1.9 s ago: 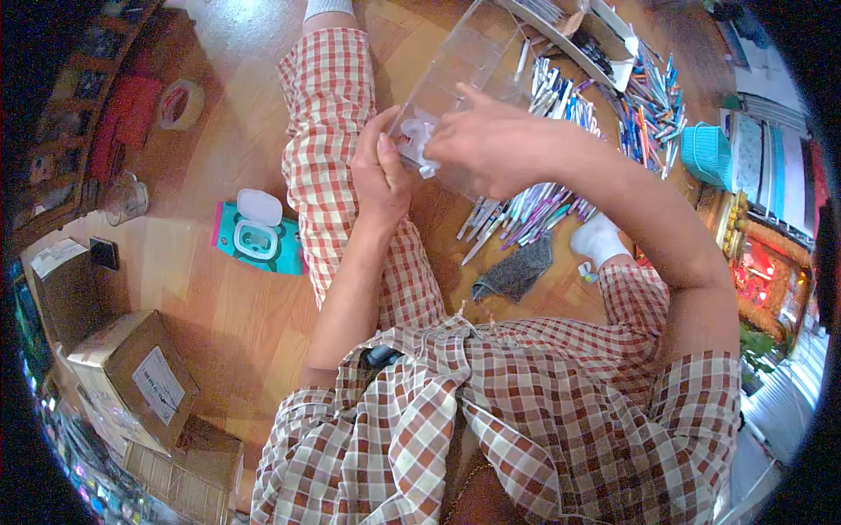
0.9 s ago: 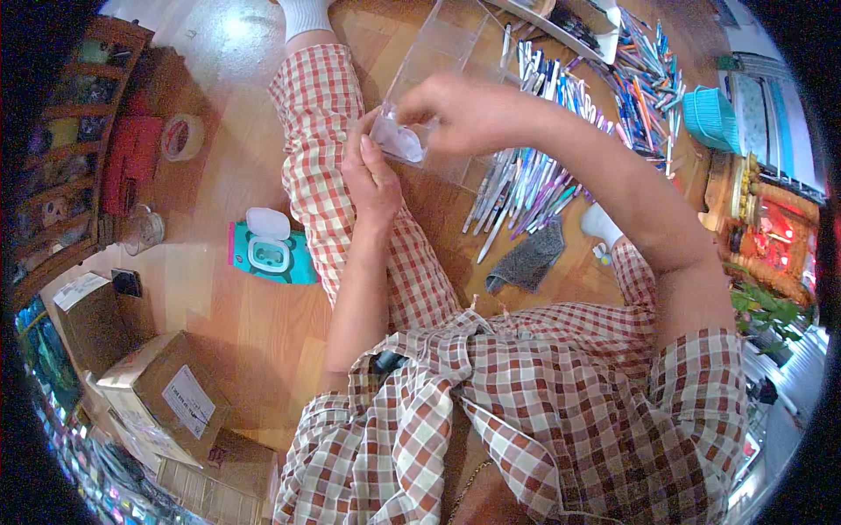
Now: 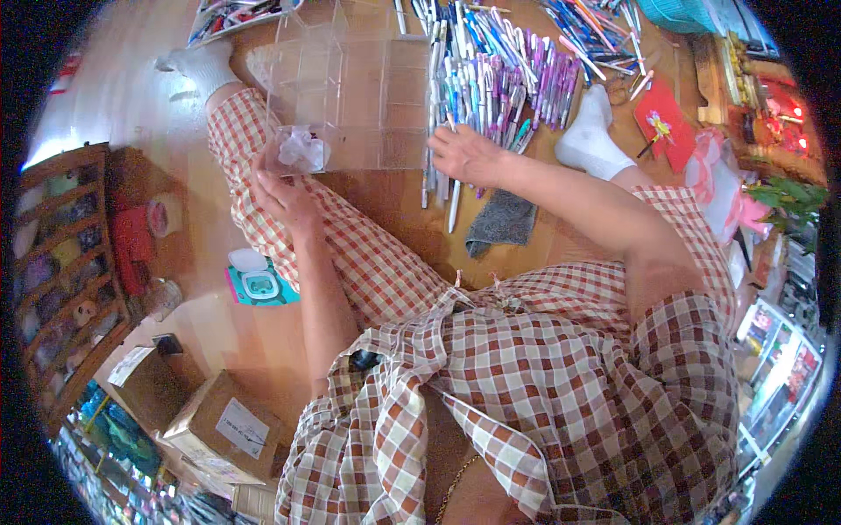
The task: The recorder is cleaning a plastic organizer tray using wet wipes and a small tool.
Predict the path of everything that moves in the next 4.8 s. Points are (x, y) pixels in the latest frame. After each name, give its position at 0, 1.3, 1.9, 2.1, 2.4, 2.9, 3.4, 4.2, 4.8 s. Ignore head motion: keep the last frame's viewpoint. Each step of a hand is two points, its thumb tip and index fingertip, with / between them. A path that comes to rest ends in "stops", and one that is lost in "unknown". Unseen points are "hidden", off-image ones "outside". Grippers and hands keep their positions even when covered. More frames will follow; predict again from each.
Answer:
clear plastic organizer tray: (352, 100) (316, 96) (301, 105) (295, 105) (298, 97) (302, 98) (307, 99) (304, 113) (300, 102)
crumpled white wet wipe: (301, 150) (275, 140) (288, 157) (270, 170) (286, 156) (290, 150) (293, 155) (280, 148) (298, 161)
pale blue-white pen: hidden hidden (307, 134) (306, 128) (302, 136) (301, 127) (295, 124) (286, 120) hidden
right hand: (448, 165)/(449, 162) (305, 110)/(303, 106) (327, 131)/(329, 127) (319, 102)/(324, 95) (320, 123)/(325, 114) (310, 129)/(310, 128) (297, 136)/(300, 128) (295, 104)/(300, 92) (316, 131)/(319, 122)

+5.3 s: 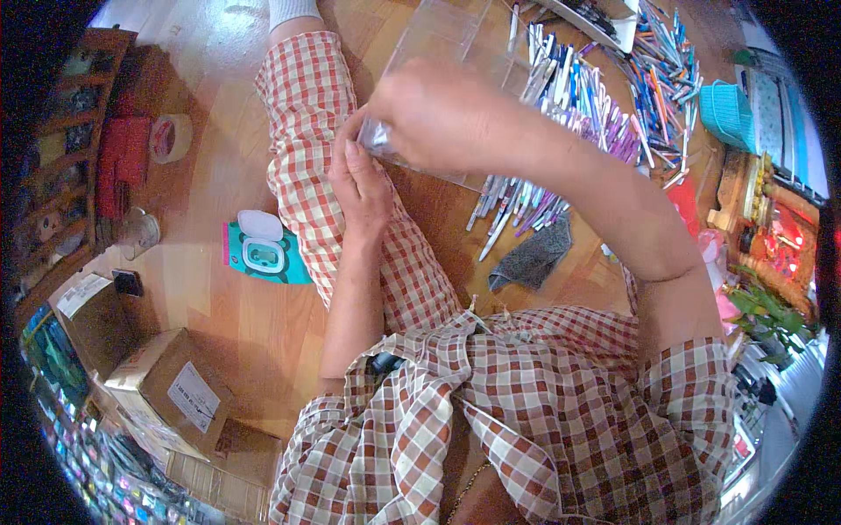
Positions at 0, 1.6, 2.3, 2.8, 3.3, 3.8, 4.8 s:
clear plastic organizer tray: (440, 92) (447, 85) (466, 95) stops
crumpled white wet wipe: (376, 135) (403, 133) (388, 127) (394, 134) (362, 136) (380, 87) (425, 95)
pale blue-white pen: hidden hidden (454, 94) (600, 80) (597, 142) (611, 156) (559, 95)
left hand: (350, 141)/(367, 111) (353, 138)/(369, 109) (348, 134)/(344, 108) (359, 154)/(376, 141) (336, 134)/(343, 134) (382, 82)/(367, 84) (393, 135)/(344, 67)
right hand: (404, 129)/(403, 119) (437, 107)/(431, 94) (491, 88)/(506, 96) (550, 146)/(550, 150) (632, 156)/(638, 162) (641, 172)/(640, 176) (596, 110)/(588, 101)

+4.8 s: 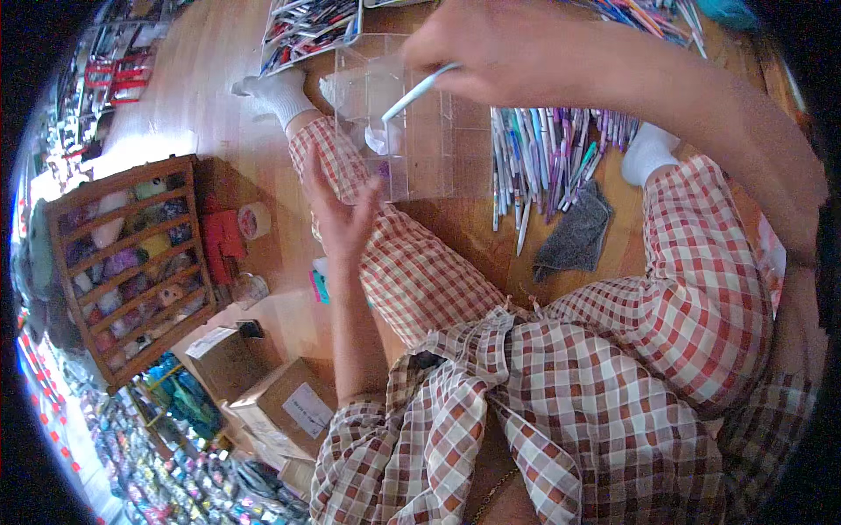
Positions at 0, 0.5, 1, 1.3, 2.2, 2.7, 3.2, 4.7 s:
clear plastic organizer tray: (415, 121) (435, 114) (439, 113) (436, 109) (436, 109) (434, 108) (432, 106) (428, 112)
crumpled white wet wipe: (382, 138) (384, 124) (386, 109) (394, 127) (401, 118) (398, 131) (380, 130) (381, 134)
pale blue-white pen: (419, 91) (388, 90) (364, 91) hidden hidden hidden hidden (364, 117)
left hand: (372, 177)/(315, 149) (435, 168)/(349, 170) (423, 162)/(348, 164) (418, 160)/(347, 162) (419, 157)/(349, 156) (414, 159)/(350, 155) stops
right hand: (459, 76)/(460, 72) (402, 132)/(398, 129) (357, 93)/(347, 86) (376, 108)/(371, 104) (372, 85)/(361, 85) (379, 106)/(381, 98) (359, 119)/(355, 116) (365, 91)/(363, 91)

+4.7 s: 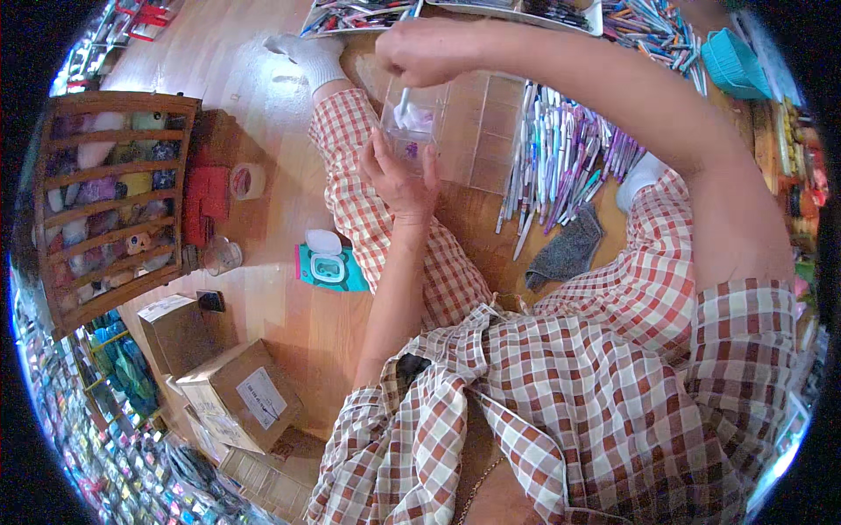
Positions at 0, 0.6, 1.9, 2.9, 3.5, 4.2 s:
clear plastic organizer tray: (455, 112) (461, 109) (460, 107) (435, 115) (435, 115) (459, 120)
crumpled white wet wipe: (413, 117) (424, 121) (417, 102) (402, 125) (401, 78) (431, 82)
pale blue-white pen: (403, 96) hidden (407, 83) (558, 20) (507, 43) (437, 67)
left hand: (429, 149)/(375, 129) (433, 150)/(383, 129) (432, 149)/(381, 131) (393, 128)/(401, 128) (376, 95)/(388, 76) (377, 141)/(378, 114)
right hand: (413, 73)/(410, 73) (420, 103)/(419, 103) (414, 69)/(405, 65) (592, 5)/(588, 7) (539, 29)/(540, 26) (445, 56)/(443, 57)

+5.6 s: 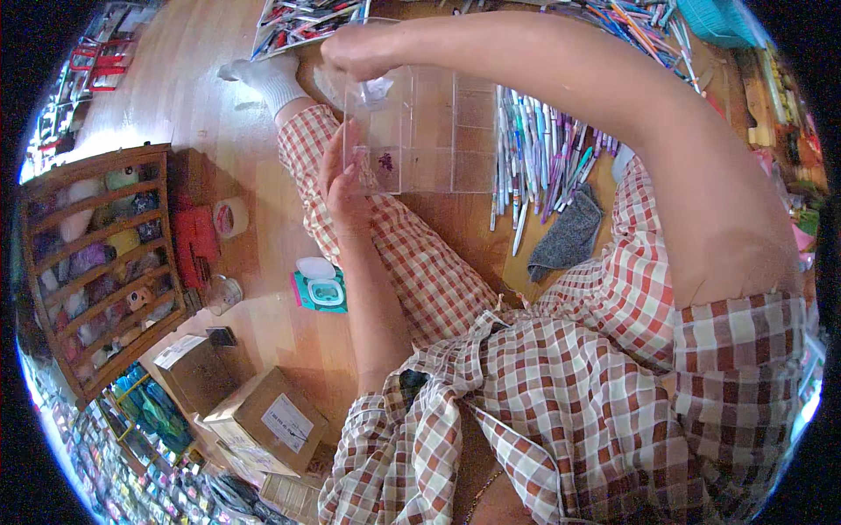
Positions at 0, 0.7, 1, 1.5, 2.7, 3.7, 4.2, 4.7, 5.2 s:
pale blue-white pen: hidden hidden hidden hidden hidden (358, 10) (361, 32) (408, 5) outside
left hand: (348, 174)/(340, 130) (344, 169)/(337, 132) (344, 170)/(337, 131) (344, 170)/(338, 132) (345, 170)/(339, 132) (345, 168)/(339, 131) (341, 171)/(336, 135) (342, 127)/(348, 105) (333, 95)/(340, 95)
right hand: (351, 73)/(348, 72) (321, 47)/(326, 45) (347, 64)/(344, 62) (333, 75)/(330, 72) (374, 84)/(369, 82) (389, 45)/(395, 45) outside outside outside

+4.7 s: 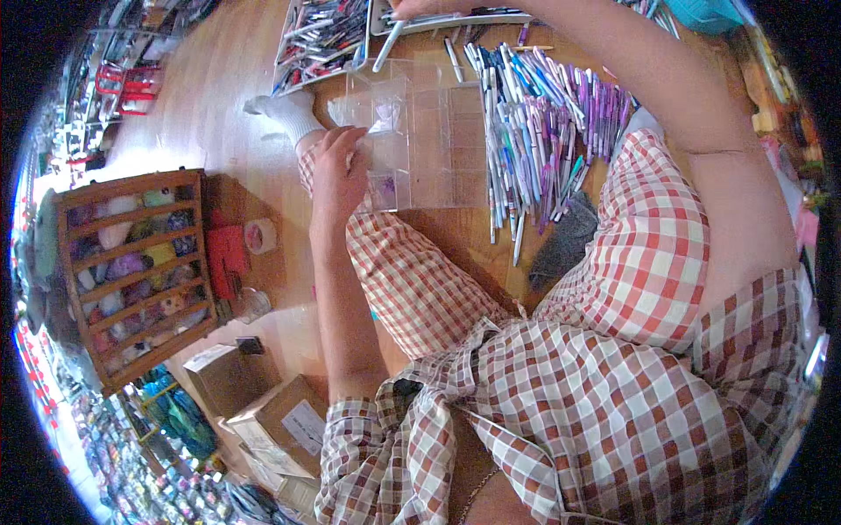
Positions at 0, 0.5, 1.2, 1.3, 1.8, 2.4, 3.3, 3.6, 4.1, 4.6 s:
clear plastic organizer tray: (418, 136) (418, 136) (418, 136) (418, 136) (427, 136) (436, 130) (422, 131) (422, 134) (419, 131) (412, 132)
crumpled white wet wipe: (385, 115) (368, 118) (369, 95) (369, 95) (392, 83) (383, 66) (378, 65) (366, 73) (372, 88) (359, 89)
pale blue-white pen: (389, 43) (458, 11) (434, 34) (424, 37) (393, 44) (366, 52) (350, 61) (344, 64) (343, 72) (342, 82)
left hand: (351, 153)/(355, 133) (344, 124)/(352, 124) (338, 102)/(344, 93) (323, 114)/(326, 100) (396, 177)/(335, 160) (413, 173)/(350, 151) (405, 171)/(345, 151) stops
right hand: (400, 15)/(409, 7) outside (458, 14)/(460, 12) (442, 19)/(441, 15) (383, 69)/(371, 62) (345, 56)/(339, 52) (342, 42)/(337, 37) (312, 50)/(313, 51) (352, 69)/(349, 68) (336, 70)/(333, 68)

